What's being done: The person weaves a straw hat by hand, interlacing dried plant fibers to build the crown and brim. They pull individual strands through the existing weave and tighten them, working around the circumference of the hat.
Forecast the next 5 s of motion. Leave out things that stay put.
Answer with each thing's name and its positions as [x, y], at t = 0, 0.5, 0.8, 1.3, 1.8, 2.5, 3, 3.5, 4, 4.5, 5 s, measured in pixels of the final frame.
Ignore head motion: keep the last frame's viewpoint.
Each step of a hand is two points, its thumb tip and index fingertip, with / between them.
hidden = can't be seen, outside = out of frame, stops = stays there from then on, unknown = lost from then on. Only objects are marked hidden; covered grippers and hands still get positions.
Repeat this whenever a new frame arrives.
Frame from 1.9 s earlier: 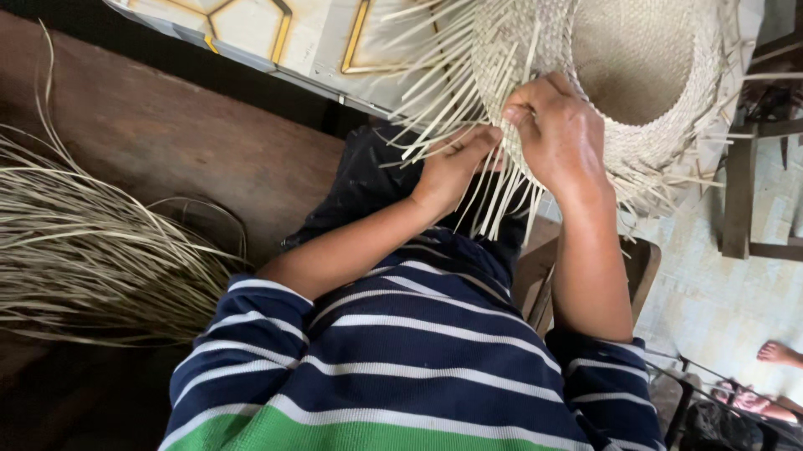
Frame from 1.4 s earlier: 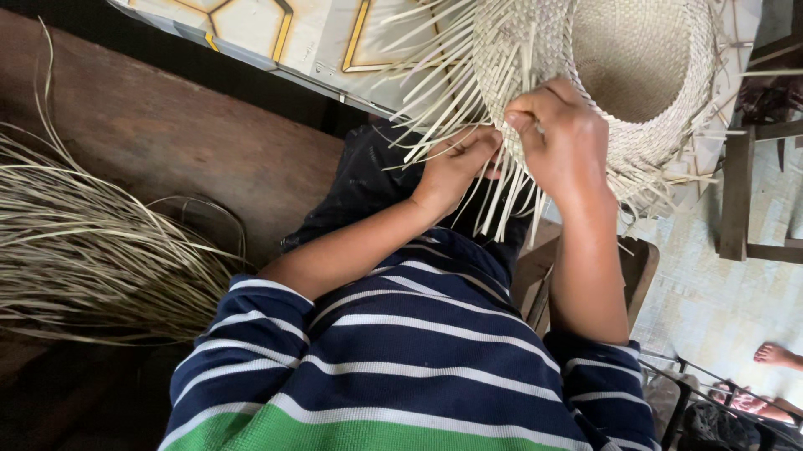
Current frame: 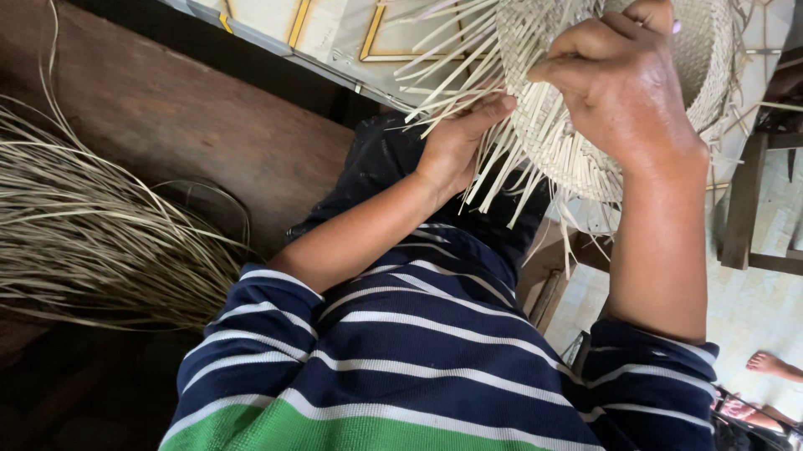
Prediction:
woven straw hat: [621, 81] [620, 81] [627, 87] [633, 81] [659, 67] [656, 79] [658, 74] [646, 84] [651, 80] [647, 82] [641, 81]
left hand: [511, 105]/[509, 86] [512, 99]/[508, 76] [524, 86]/[524, 56] [515, 66]/[521, 69] [518, 61]/[536, 37] [520, 78]/[529, 47] [517, 64]/[522, 66] [514, 79]/[519, 69] [523, 81]/[526, 68] [520, 87]/[520, 82] [515, 82]/[514, 77]
right hand: [562, 49]/[531, 78] [566, 69]/[532, 98] [553, 69]/[546, 75] [562, 65]/[546, 59] [562, 58]/[549, 48] [566, 49]/[554, 43] [554, 65]/[536, 57] [555, 65]/[548, 56] [552, 71]/[545, 59] [552, 76]/[542, 64] [556, 82]/[540, 69]

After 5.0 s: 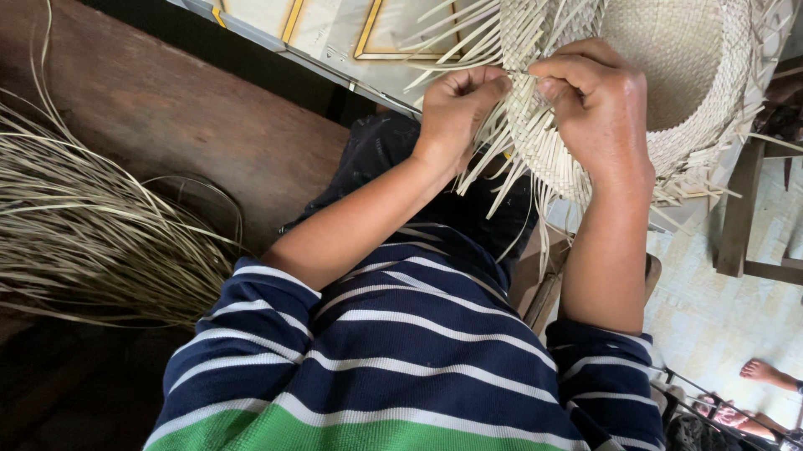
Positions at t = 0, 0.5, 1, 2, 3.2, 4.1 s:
left hand: [508, 81]/[508, 76] [503, 86]/[503, 79] [506, 92]/[505, 84] [528, 92]/[531, 86] [526, 115]/[512, 93] [522, 114]/[511, 98]
right hand: [548, 81]/[533, 68] [547, 83]/[528, 80] [544, 82]/[531, 87] [552, 90]/[540, 95] [555, 94]/[542, 93] [564, 92]/[540, 103]

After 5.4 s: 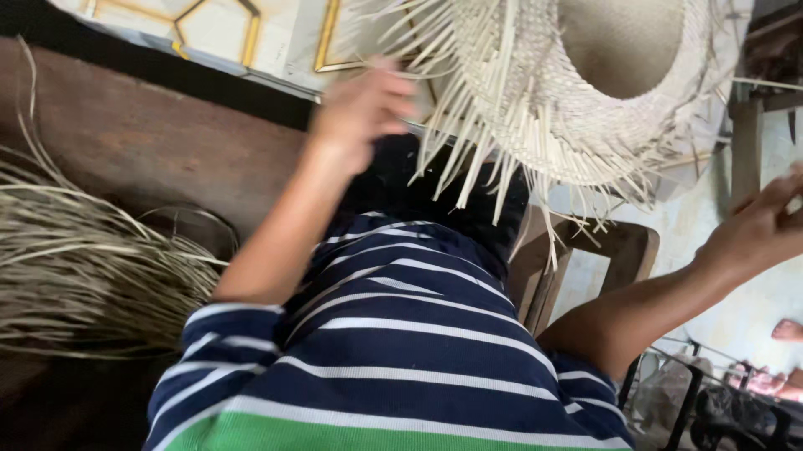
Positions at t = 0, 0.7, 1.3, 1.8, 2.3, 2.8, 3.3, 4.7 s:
woven straw hat: [596, 69] [594, 72] [594, 70] [585, 72] [580, 74] [568, 63] [579, 54] [577, 66]
left hand: [384, 78]/[401, 77] [494, 122]/[476, 100] [483, 120]/[483, 110] [481, 122]/[483, 101] [483, 129]/[486, 116] [488, 127]/[484, 128] [507, 89]/[551, 97] [394, 60]/[403, 56]
right hand: [793, 176]/[770, 192] [655, 176]/[654, 169] [607, 179]/[597, 195] [674, 196]/[679, 197] [491, 174]/[522, 159] [525, 149]/[528, 149] [574, 150]/[577, 152] [518, 179]/[515, 178]

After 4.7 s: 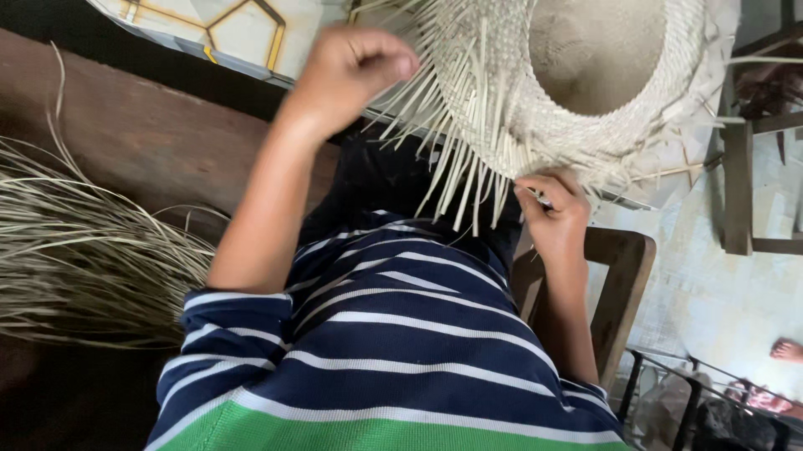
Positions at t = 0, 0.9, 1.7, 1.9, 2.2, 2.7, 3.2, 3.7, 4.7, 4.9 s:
woven straw hat: [577, 75] [553, 85] stops
small purple weaving tool: hidden hidden hidden [488, 202] [509, 206] [491, 208] [494, 200] [490, 200] [510, 206] [560, 188]
left hand: [412, 66]/[420, 63] [444, 168]/[457, 155] [466, 191]/[440, 181] [480, 199]/[484, 182] [486, 184]/[493, 179] [487, 189]/[498, 194] [495, 187]/[495, 183] [494, 186]/[486, 191] [445, 153]/[453, 143] [390, 110]/[394, 95]
right hand: [521, 184]/[518, 182] [677, 236]/[690, 207] [503, 189]/[510, 178] [476, 208]/[488, 195] [489, 208]/[505, 199] [484, 216]/[489, 204] [498, 203]/[490, 196] [491, 204]/[489, 194] [518, 209]/[514, 191] [563, 192]/[561, 175]

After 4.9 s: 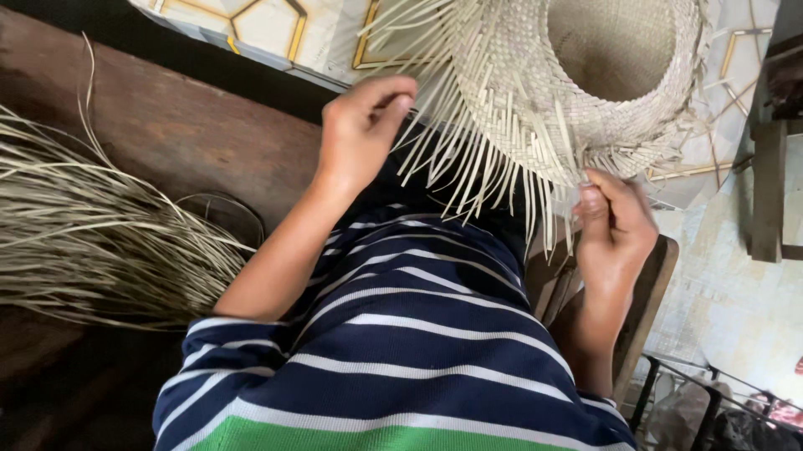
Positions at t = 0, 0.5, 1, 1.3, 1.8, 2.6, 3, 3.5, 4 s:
woven straw hat: [580, 73] [585, 73] [590, 86] [591, 90] [586, 89] [596, 92] stops
left hand: [413, 101]/[418, 86] [474, 142]/[469, 148] [489, 126]/[490, 122] [494, 130]/[495, 125] [487, 120]/[490, 122] [501, 136]/[501, 128] [497, 128]/[502, 127] [501, 130]/[502, 127] [497, 113]/[500, 120]
right hand: [589, 189]/[587, 172] [533, 162]/[510, 142] [536, 159]/[524, 153] [536, 145]/[523, 145] [536, 142]/[516, 141] [525, 142]/[520, 138] [533, 143]/[519, 149] [517, 142]/[513, 144] [517, 137]/[520, 134]

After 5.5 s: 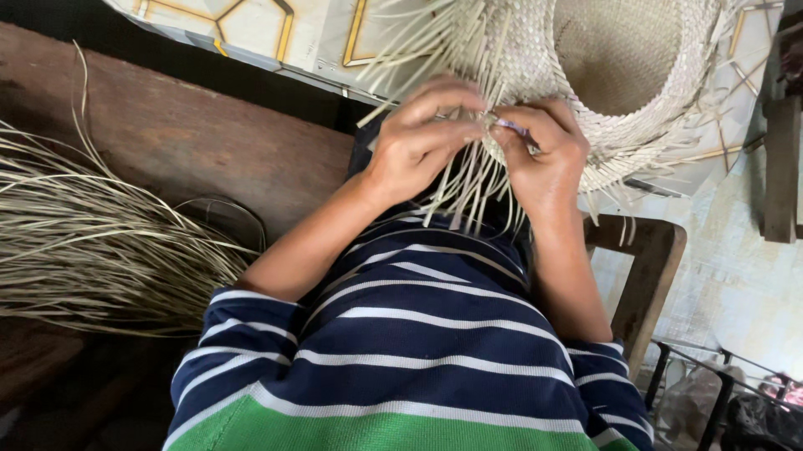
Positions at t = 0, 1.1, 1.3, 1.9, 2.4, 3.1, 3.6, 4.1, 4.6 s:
woven straw hat: [590, 78] [581, 69] [582, 67] [569, 69] [599, 81] [591, 77] [603, 65] [599, 69] [595, 70]
small purple weaving tool: [512, 127] [518, 119] [508, 119] [487, 121] [503, 118] [487, 108] [505, 91] [511, 107] [512, 120]
left hand: [475, 135]/[487, 132] [470, 117]/[468, 107] [474, 113]/[472, 107] [443, 79]/[435, 80] [475, 105]/[470, 102] [464, 91]/[459, 91] [446, 139]/[466, 136] [466, 118]/[471, 110] [475, 113]/[477, 106]
right hand: [492, 119]/[499, 112] [501, 118]/[509, 102] [497, 117]/[502, 102] [567, 85]/[576, 76] [507, 141]/[510, 123] [492, 111]/[484, 103] [503, 94]/[501, 82] [512, 104]/[503, 96] [499, 124]/[503, 107]

